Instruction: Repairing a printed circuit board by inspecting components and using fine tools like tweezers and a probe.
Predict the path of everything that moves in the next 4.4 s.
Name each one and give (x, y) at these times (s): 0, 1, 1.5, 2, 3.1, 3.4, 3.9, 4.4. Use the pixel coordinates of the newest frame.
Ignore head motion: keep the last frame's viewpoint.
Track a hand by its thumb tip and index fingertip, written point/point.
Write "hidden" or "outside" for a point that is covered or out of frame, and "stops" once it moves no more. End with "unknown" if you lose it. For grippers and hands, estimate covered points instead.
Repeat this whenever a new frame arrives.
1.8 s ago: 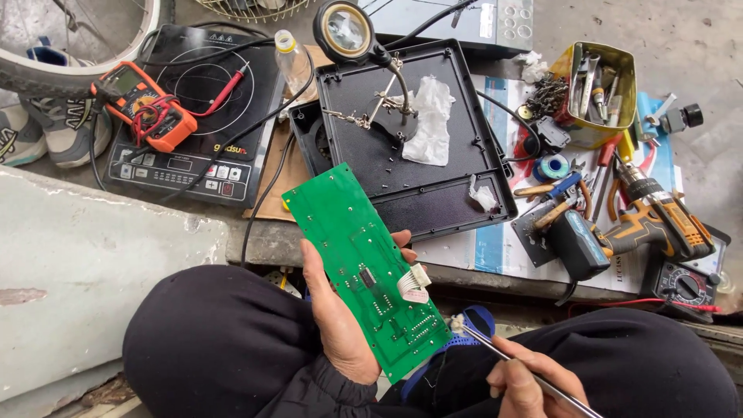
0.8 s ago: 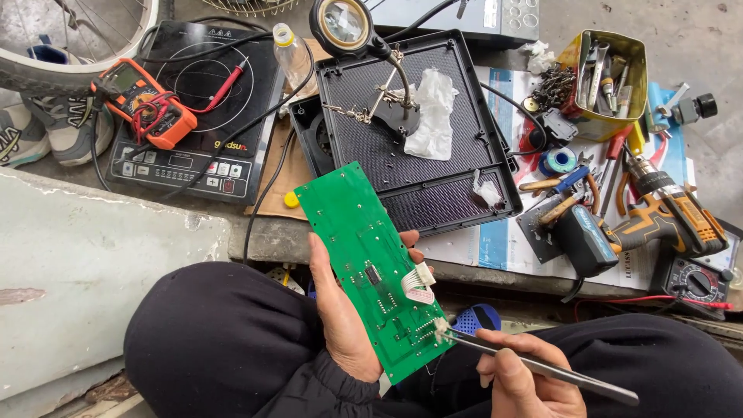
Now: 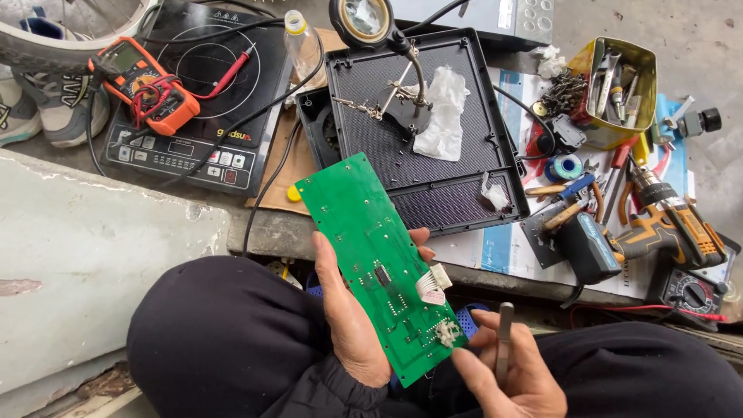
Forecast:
green printed circuit board: (381, 269) (406, 277) (412, 284) (413, 268) (404, 248) stops
metal tweezers: (504, 346) (477, 311) (480, 321) (484, 309) (509, 306) (504, 320) (472, 333) (479, 330)
small dirty cotton wad: (447, 333) hidden hidden hidden (464, 314) (459, 329) (438, 326) (442, 322)
left hand: (313, 241)/(392, 215) (350, 234)/(431, 241) (365, 230)/(439, 249) (363, 231)/(436, 243) (361, 231)/(421, 221) (362, 232)/(420, 217) (365, 236)/(426, 223) (364, 236)/(424, 226)
right hand: (456, 361)/(477, 316) (447, 353)/(447, 333) (446, 361)/(443, 341) (449, 339)/(445, 327) (476, 323)/(470, 317) (472, 338)/(466, 334) (442, 336)/(447, 334) (449, 332)/(454, 334)

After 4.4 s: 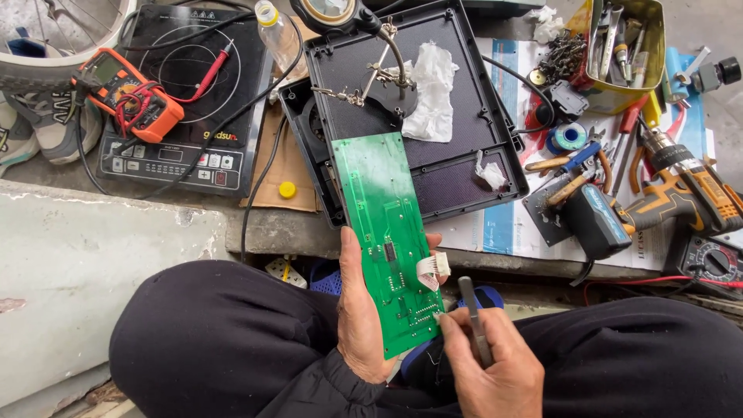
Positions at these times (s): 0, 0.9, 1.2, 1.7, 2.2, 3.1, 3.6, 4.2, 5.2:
green printed circuit board: (389, 244) (385, 242) (386, 243) (386, 246) (399, 244) (404, 248) (404, 248) (402, 252) (410, 252)
metal tweezers: (476, 323) (468, 328) (470, 318) (467, 333) (422, 321) (440, 316) (443, 314) (436, 323) (441, 322)
left hand: (346, 234)/(410, 218) (340, 237)/(406, 215) (342, 240)/(407, 215) (342, 236)/(404, 216) (352, 242)/(422, 229) (361, 241)/(424, 230) (360, 237)/(422, 223) (362, 234)/(418, 229) (371, 237)/(429, 231)
right hand: (446, 326)/(450, 328) (437, 333)/(447, 319) (442, 330)/(447, 323) (448, 334)/(453, 318) (436, 341)/(429, 315) (436, 337)/(437, 327) (436, 336)/(427, 311) (438, 337)/(430, 314) (441, 343)/(438, 326)

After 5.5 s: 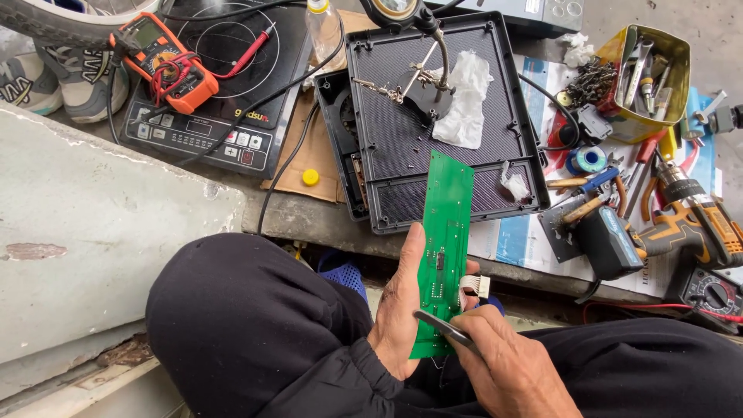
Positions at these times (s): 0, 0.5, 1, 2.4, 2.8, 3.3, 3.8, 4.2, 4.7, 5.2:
metal tweezers: (447, 330) (453, 326) (448, 330) (507, 334) (554, 325) (538, 330) (536, 331) (539, 334) (524, 337) (510, 333)
small dirty cotton wad: hidden hidden hidden (469, 327) (503, 334) (493, 342) (489, 340) (493, 336) (465, 338) (457, 331)
left hand: (410, 230)/(462, 241) (410, 231)/(461, 238) (414, 228)/(466, 238) (400, 223)/(457, 225) (392, 222)/(461, 222) (392, 224)/(464, 224) (391, 224)/(455, 219) stops
right hand: (458, 353)/(452, 328) (466, 352)/(457, 327) (458, 350)/(451, 326) (481, 347)/(479, 336) (522, 345)/(510, 338) (511, 343)/(499, 350) (508, 345)/(492, 328) (504, 348)/(489, 327) (478, 349)/(477, 331) (465, 340)/(466, 331)

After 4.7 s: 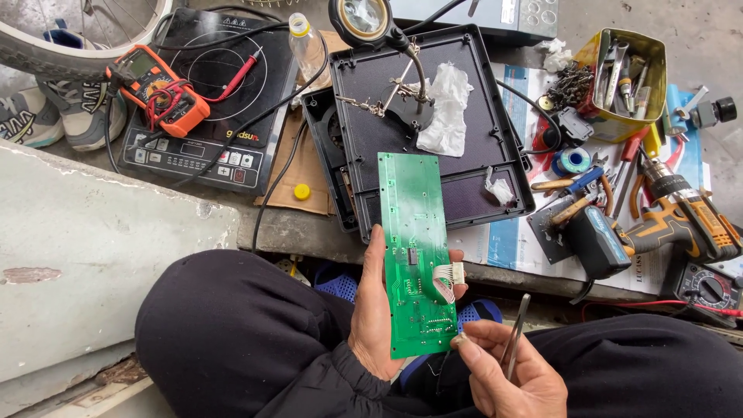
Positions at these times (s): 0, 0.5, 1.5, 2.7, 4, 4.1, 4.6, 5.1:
green printed circuit board: (418, 253) (415, 251) (421, 246) (417, 246) (411, 246) (410, 247) (395, 245) (400, 248)
metal tweezers: (514, 337) (500, 334) (462, 329) (473, 318) (468, 333) (459, 336) (499, 327) (500, 328)
small dirty cotton wad: (457, 340) (448, 333) hidden hidden (431, 321) (423, 322) (453, 313) (459, 317)
left hand: (376, 234)/(432, 225) (375, 236)/(432, 225) (385, 248)/(431, 224) (376, 246)/(430, 231) (370, 244)/(429, 230) (372, 242)/(429, 228) (353, 233)/(413, 218) (355, 234)/(417, 214)
right hand: (470, 351)/(469, 332) (456, 341)/(457, 333) (436, 334)/(440, 332) (442, 328)/(445, 326) (434, 333)/(437, 334) (427, 336)/(431, 332) (458, 326)/(462, 325) (462, 332)/(465, 329)

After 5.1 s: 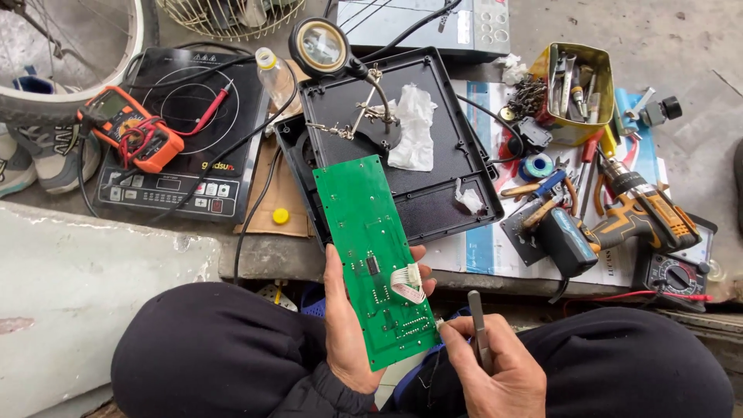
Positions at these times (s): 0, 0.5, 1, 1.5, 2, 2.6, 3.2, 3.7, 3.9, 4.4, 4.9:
green printed circuit board: (375, 261) (379, 258) (374, 259) (373, 260) (390, 270) (385, 253) (363, 209) (357, 209) (357, 211) (364, 215) (364, 220)
metal tweezers: (481, 331) (460, 326) (456, 331) (445, 337) (449, 344) (453, 307) (527, 182) (502, 187) (499, 188) (492, 191) (490, 193)
small dirty cotton wad: (440, 324) (435, 322) (431, 321) (421, 319) (410, 318) (422, 292) (482, 173) (457, 180) (453, 182) (447, 188) (445, 194)
left hand: (329, 251)/(390, 226) (335, 251)/(404, 235) (332, 252)/(391, 227) (331, 254)/(392, 230) (357, 265)/(406, 256) (363, 202)/(427, 239) (347, 160)/(403, 195) (344, 161)/(395, 208) (343, 163)/(394, 210) (351, 163)/(401, 210) (353, 170)/(401, 211)
right hand: (444, 338)/(446, 335) (435, 332)/(440, 325) (436, 336)/(439, 329) (426, 339)/(431, 330) (417, 333)/(419, 310) (432, 309)/(441, 291) (493, 179)/(483, 181) (466, 184)/(456, 173) (464, 189)/(459, 187) (455, 196)/(453, 196) (456, 199)/(452, 202)

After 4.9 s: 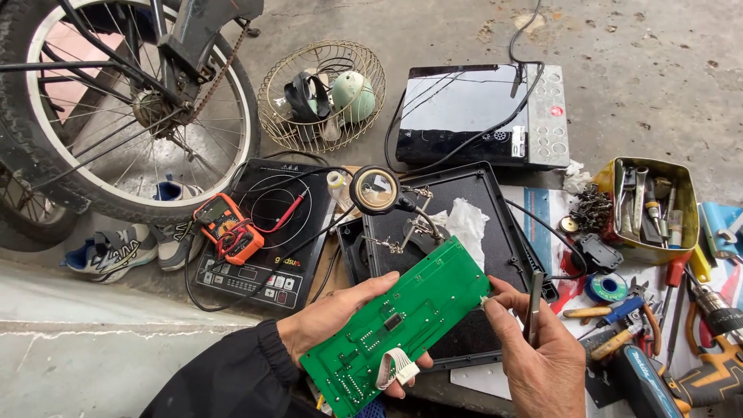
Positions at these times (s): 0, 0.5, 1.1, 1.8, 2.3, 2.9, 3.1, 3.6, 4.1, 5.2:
green printed circuit board: (397, 324) (408, 324) (417, 328) (418, 327) (417, 330) (421, 330) (423, 331) (424, 324) (414, 313) (418, 319)
metal tweezers: (534, 309) (490, 328) (470, 322) (468, 323) (465, 326) (473, 308) (468, 309) (507, 295) (500, 302) (474, 346)
small dirty cotton wad: (484, 302) (448, 303) (435, 302) (432, 303) (439, 293) hidden hidden hidden hidden hidden
left hand: (390, 274)/(436, 316) (407, 275)/(444, 301) (419, 282)/(446, 319) (420, 281)/(450, 319) (426, 285)/(444, 336) (430, 282)/(453, 334) (428, 281)/(457, 324) (421, 269)/(462, 306) (402, 260)/(449, 299) (410, 267)/(445, 301)
right hand: (494, 311)/(493, 310) (454, 320)/(461, 306) (440, 316)/(444, 305) (438, 320)/(439, 309) (436, 318)/(439, 307) (442, 310)/(444, 306) (439, 310)/(443, 307) (468, 300)/(471, 292) (461, 313)/(460, 307) (436, 342)/(430, 324)

